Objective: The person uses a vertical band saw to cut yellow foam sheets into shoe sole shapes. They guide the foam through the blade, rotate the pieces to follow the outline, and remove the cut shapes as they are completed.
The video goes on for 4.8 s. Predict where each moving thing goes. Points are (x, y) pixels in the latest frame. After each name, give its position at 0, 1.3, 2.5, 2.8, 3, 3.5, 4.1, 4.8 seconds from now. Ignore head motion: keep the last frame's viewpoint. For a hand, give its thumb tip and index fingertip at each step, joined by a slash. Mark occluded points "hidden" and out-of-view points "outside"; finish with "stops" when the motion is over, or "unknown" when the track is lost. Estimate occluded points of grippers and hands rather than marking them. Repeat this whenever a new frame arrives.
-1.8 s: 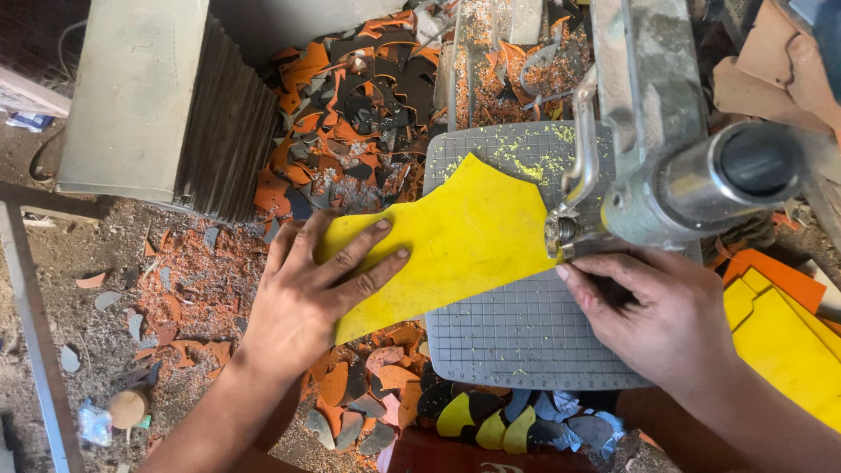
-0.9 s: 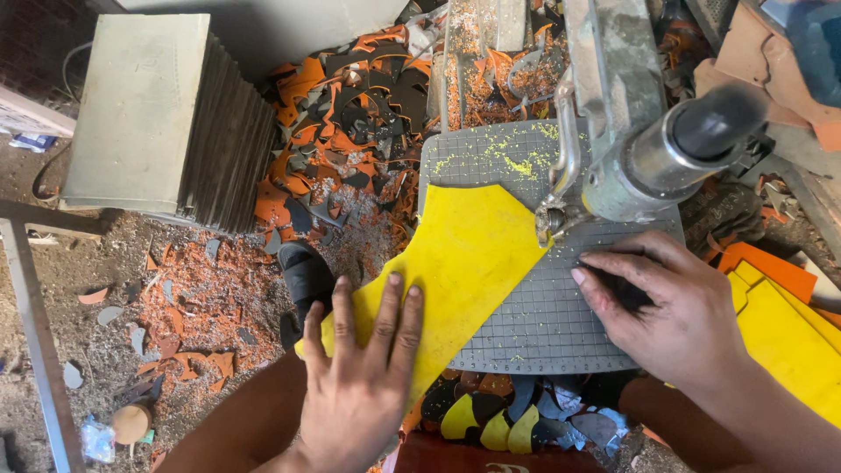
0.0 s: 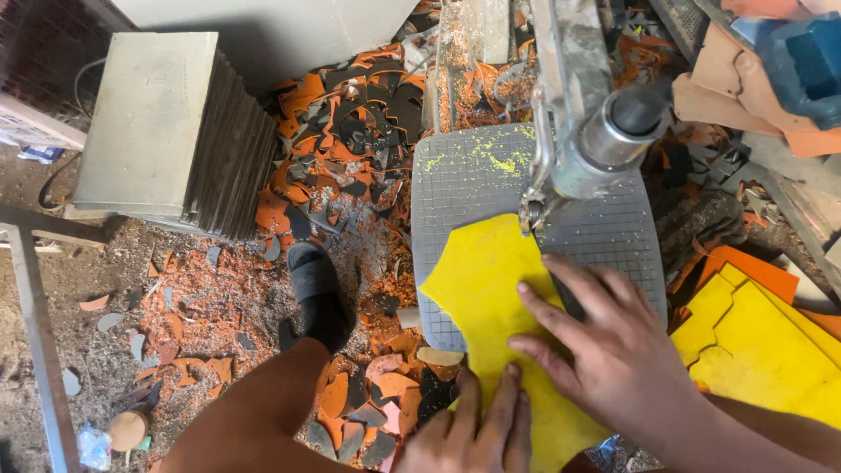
yellow foam sheet: (506, 328) (545, 329) (569, 304) (576, 294) (580, 288) (585, 271) (587, 256) (591, 236)
left hand: (505, 394)/(502, 366) (505, 354)/(481, 260) (524, 322)/(493, 227) (530, 314)/(495, 219) (530, 306)/(496, 212) (532, 299)/(494, 204) (540, 284)/(486, 198) (535, 276)/(483, 194)
right hand: (531, 347)/(534, 290) (536, 408)/(566, 294) (555, 360)/(569, 250) (565, 346)/(566, 238) (564, 337)/(561, 230) (573, 324)/(566, 218) (588, 305)/(562, 234) (607, 277)/(602, 237)

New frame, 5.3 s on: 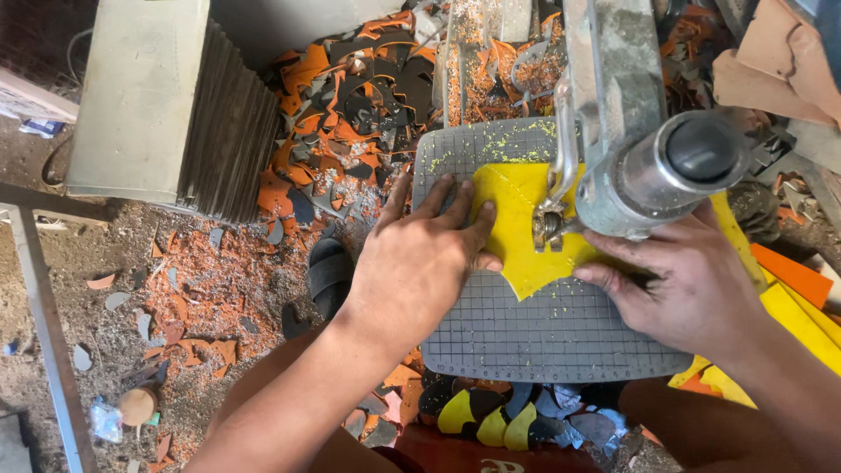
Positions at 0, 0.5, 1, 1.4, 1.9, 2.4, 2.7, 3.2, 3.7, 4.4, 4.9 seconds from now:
yellow foam sheet: (578, 226) (541, 200) (522, 184) (526, 169) (516, 175) (508, 163) (499, 157) (496, 143) (512, 102) (651, 229) (642, 247)
left hand: (494, 264)/(487, 208) (511, 267)/(480, 215) (518, 264)/(473, 218) (472, 288)/(479, 249) (503, 314)/(488, 280) (522, 297)/(502, 268) (522, 293)/(505, 265) (518, 275)/(509, 249) (520, 225)/(509, 206) (544, 370)/(544, 301) (547, 343)/(526, 262)
right hand: (589, 283)/(590, 240) (604, 239)/(600, 230) (609, 196)/(598, 178) (605, 162)/(603, 132) (594, 276)/(578, 238) (600, 239)/(589, 226) (597, 228)/(589, 217) (615, 227)/(615, 216) (599, 188)/(570, 150) (617, 346)/(615, 277) (635, 302)/(650, 222)

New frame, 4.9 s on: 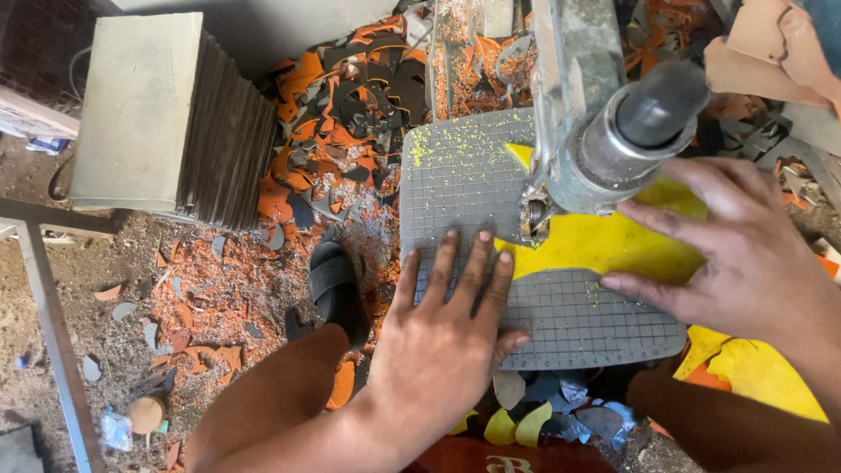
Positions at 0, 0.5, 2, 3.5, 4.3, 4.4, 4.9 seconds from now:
yellow foam sheet: (615, 236) (609, 232) (595, 271) (569, 303) (522, 321) (520, 316) (518, 309)
small yellow foam scrap: hidden hidden (505, 199) (338, 76) hidden hidden hidden
left hand: (524, 334)/(500, 255) (522, 332)/(500, 262) (497, 267)/(491, 214) (393, 131)/(333, 55) (519, 392)/(479, 288) (533, 411)/(479, 284) (525, 383)/(480, 273)
right hand: (614, 292)/(626, 212) (605, 283)/(630, 210) (548, 283)/(636, 224) (574, 314)/(645, 262) (607, 356)/(577, 308) stops

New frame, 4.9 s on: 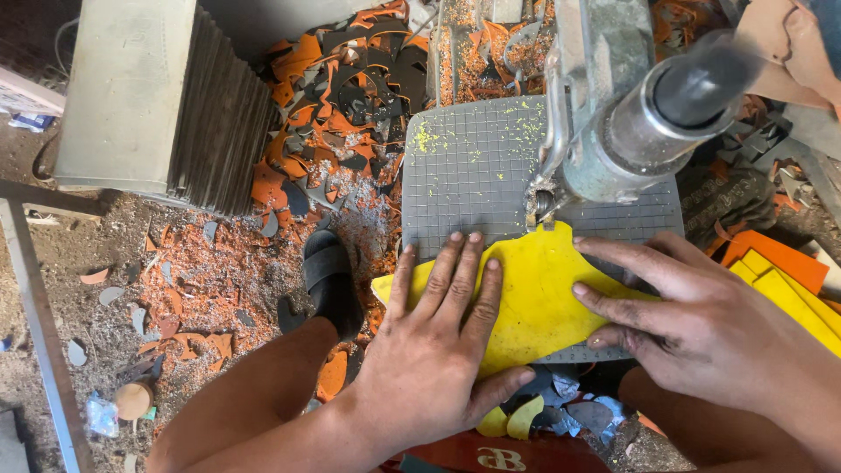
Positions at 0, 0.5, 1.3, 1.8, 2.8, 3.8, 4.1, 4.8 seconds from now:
yellow foam sheet: (526, 300) (523, 292) (517, 272) (513, 256) (503, 212) (509, 152) (515, 132) (531, 127)
left hand: (531, 374)/(489, 261) (523, 367)/(488, 259) (515, 338)/(489, 227) (516, 323)/(490, 211) (494, 278)/(475, 159) (484, 211)/(469, 100) (487, 194)/(470, 85) (505, 162)/(493, 71)
right hand: (613, 347)/(584, 300) (598, 343)/(574, 294) (606, 323)/(573, 274) (595, 305)/(574, 258) (567, 276)/(564, 240) (574, 271)/(573, 235) (570, 268)/(571, 234) (622, 261)/(602, 221)

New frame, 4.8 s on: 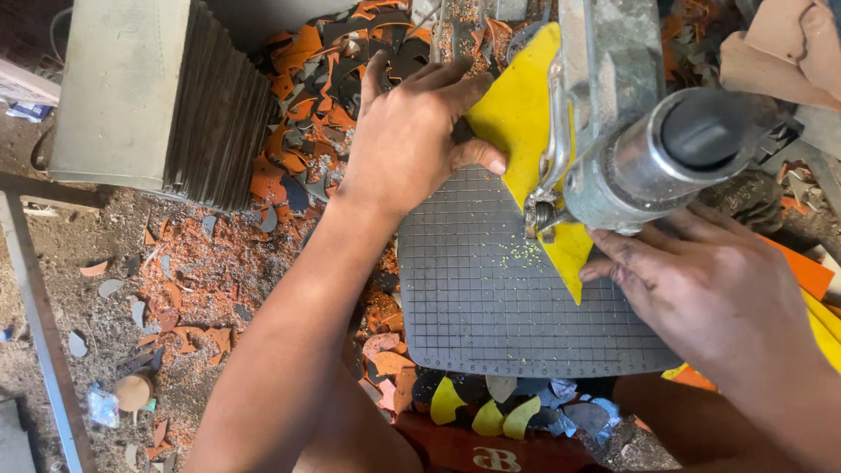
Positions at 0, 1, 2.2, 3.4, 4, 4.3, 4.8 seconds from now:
yellow foam sheet: (528, 138) (558, 187) (566, 217) (549, 168) (536, 159) (502, 119) (453, 235)
small yellow foam sole piece: hidden hidden hidden hidden (593, 227) (606, 291) hidden
left hand: (500, 174)/(489, 79) (490, 165)/(472, 115) (498, 282)/(513, 270) (473, 216)/(497, 202) (506, 161)/(552, 131) (448, 173)/(484, 128) (444, 333)/(482, 289)
right hand: (619, 277)/(600, 235) (576, 275)/(572, 208) (558, 272)/(574, 226) (555, 234)/(568, 207) (566, 241)/(569, 209) (585, 327)/(597, 259) (560, 315)/(554, 286)

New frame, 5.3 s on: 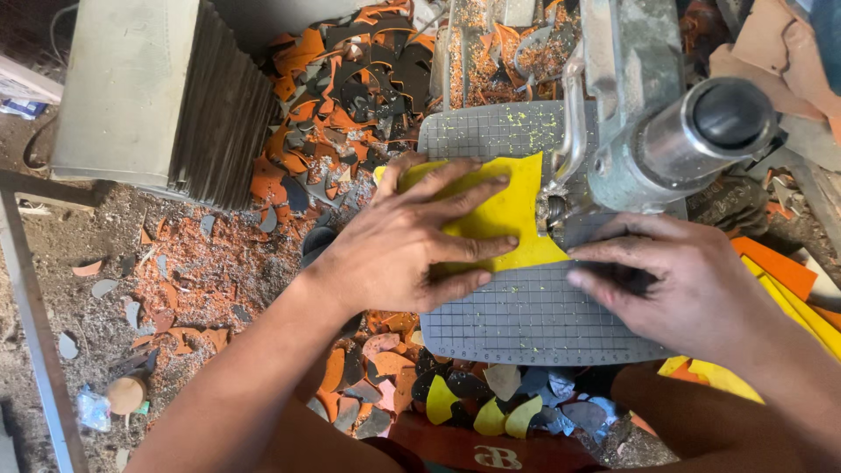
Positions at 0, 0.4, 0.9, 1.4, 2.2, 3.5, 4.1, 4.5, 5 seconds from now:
yellow foam sheet: (480, 213) (483, 197) (481, 201) (474, 216) (483, 244) (562, 353) (564, 320) (562, 314) (569, 305)
left hand: (482, 287)/(506, 251) (477, 268)/(502, 230) (498, 272)/(515, 227) (518, 270)/(516, 220) (550, 267)/(521, 218) (494, 350)/(506, 291) (483, 331)/(495, 297) (481, 326)/(495, 288) (490, 323)/(500, 293)
right hand: (580, 280)/(577, 255) (571, 260)/(569, 241) (580, 244)/(589, 224) (580, 220)/(594, 201) (586, 195)/(584, 176) (609, 378)/(591, 314) (570, 407)/(594, 310) (569, 400)/(595, 305) (582, 399)/(601, 295)

